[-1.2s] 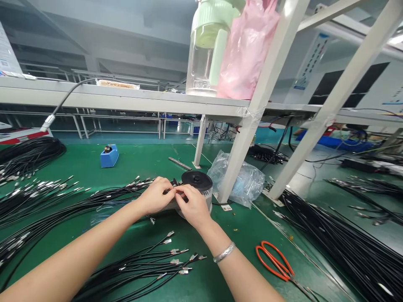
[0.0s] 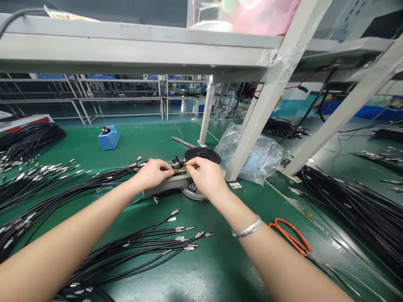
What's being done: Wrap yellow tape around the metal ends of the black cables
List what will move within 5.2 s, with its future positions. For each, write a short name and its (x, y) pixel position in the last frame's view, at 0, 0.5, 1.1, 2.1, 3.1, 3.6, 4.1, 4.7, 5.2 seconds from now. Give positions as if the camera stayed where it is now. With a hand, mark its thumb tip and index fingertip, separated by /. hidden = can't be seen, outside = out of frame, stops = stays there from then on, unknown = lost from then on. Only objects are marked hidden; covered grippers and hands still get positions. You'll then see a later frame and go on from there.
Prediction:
right hand: (190, 166)/(186, 165) (190, 162)/(184, 157) (189, 162)/(186, 160) (187, 161)/(184, 153) (186, 160)/(184, 154) stops

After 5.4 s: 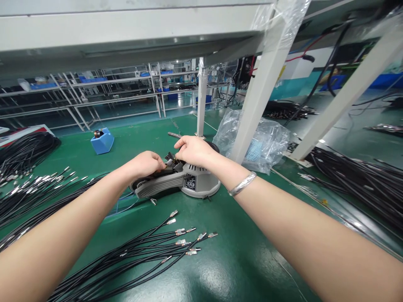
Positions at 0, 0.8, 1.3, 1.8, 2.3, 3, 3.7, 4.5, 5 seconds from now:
yellow tape strip: (174, 162) (175, 162) (173, 164) (174, 161) (169, 162) (160, 162) (157, 166) (161, 161) (158, 166)
left hand: (165, 169)/(164, 170) (167, 169)/(168, 171) (166, 168)/(167, 170) (170, 161)/(173, 162) (172, 163)/(168, 166) (164, 160)/(163, 161) stops
right hand: (178, 157)/(174, 149) (180, 156)/(178, 148) (180, 157)/(178, 149) (180, 158)/(175, 149) (215, 186)/(215, 191) (212, 198)/(210, 204) (214, 197)/(213, 204) (215, 196)/(216, 204) (216, 196)/(218, 203)

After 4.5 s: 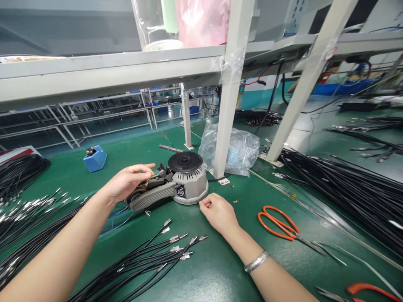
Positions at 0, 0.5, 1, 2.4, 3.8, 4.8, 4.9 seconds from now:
yellow tape strip: (152, 174) (149, 179) (152, 177) (153, 180) stops
left hand: (152, 174)/(152, 173) (153, 174)/(152, 174) (155, 175)/(154, 176) (157, 176)/(156, 178) stops
right hand: (204, 202)/(205, 209) (205, 201)/(207, 208) (205, 202)/(206, 209) (201, 205)/(201, 212) (206, 202)/(207, 208) (194, 205)/(198, 211) (198, 203)/(201, 210)

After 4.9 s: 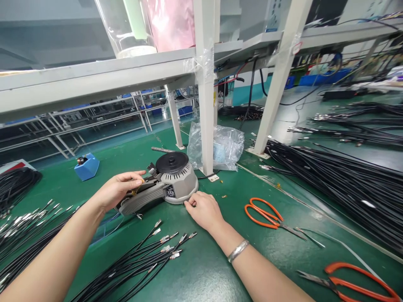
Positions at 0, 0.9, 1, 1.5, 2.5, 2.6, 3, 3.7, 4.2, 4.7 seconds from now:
yellow tape strip: (139, 185) (140, 184) (141, 184) (140, 184) (148, 185) (147, 185) stops

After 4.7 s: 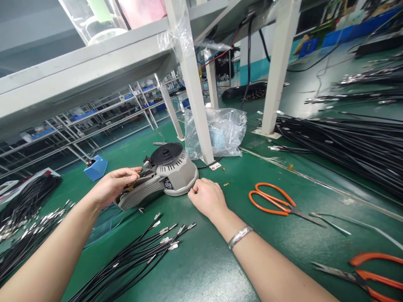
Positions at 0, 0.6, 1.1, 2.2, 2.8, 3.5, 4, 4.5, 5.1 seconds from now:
right hand: (195, 190)/(195, 195) (187, 191)/(194, 197) (189, 186)/(194, 199) (190, 193)/(193, 199) (183, 188)/(193, 200) (188, 189)/(193, 188) (191, 184)/(194, 192) (185, 194)/(190, 197) (191, 191)/(192, 198)

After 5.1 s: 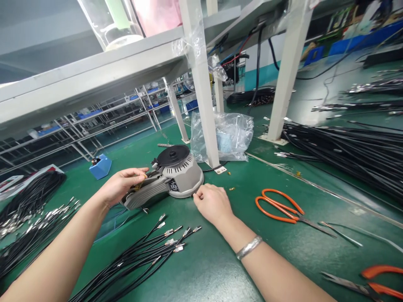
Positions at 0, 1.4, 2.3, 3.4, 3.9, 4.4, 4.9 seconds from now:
right hand: (196, 194)/(197, 200) (196, 185)/(204, 199) (186, 197)/(194, 201) (194, 188)/(200, 200) (187, 198)/(193, 200) (193, 188)/(200, 197) (194, 188)/(200, 198)

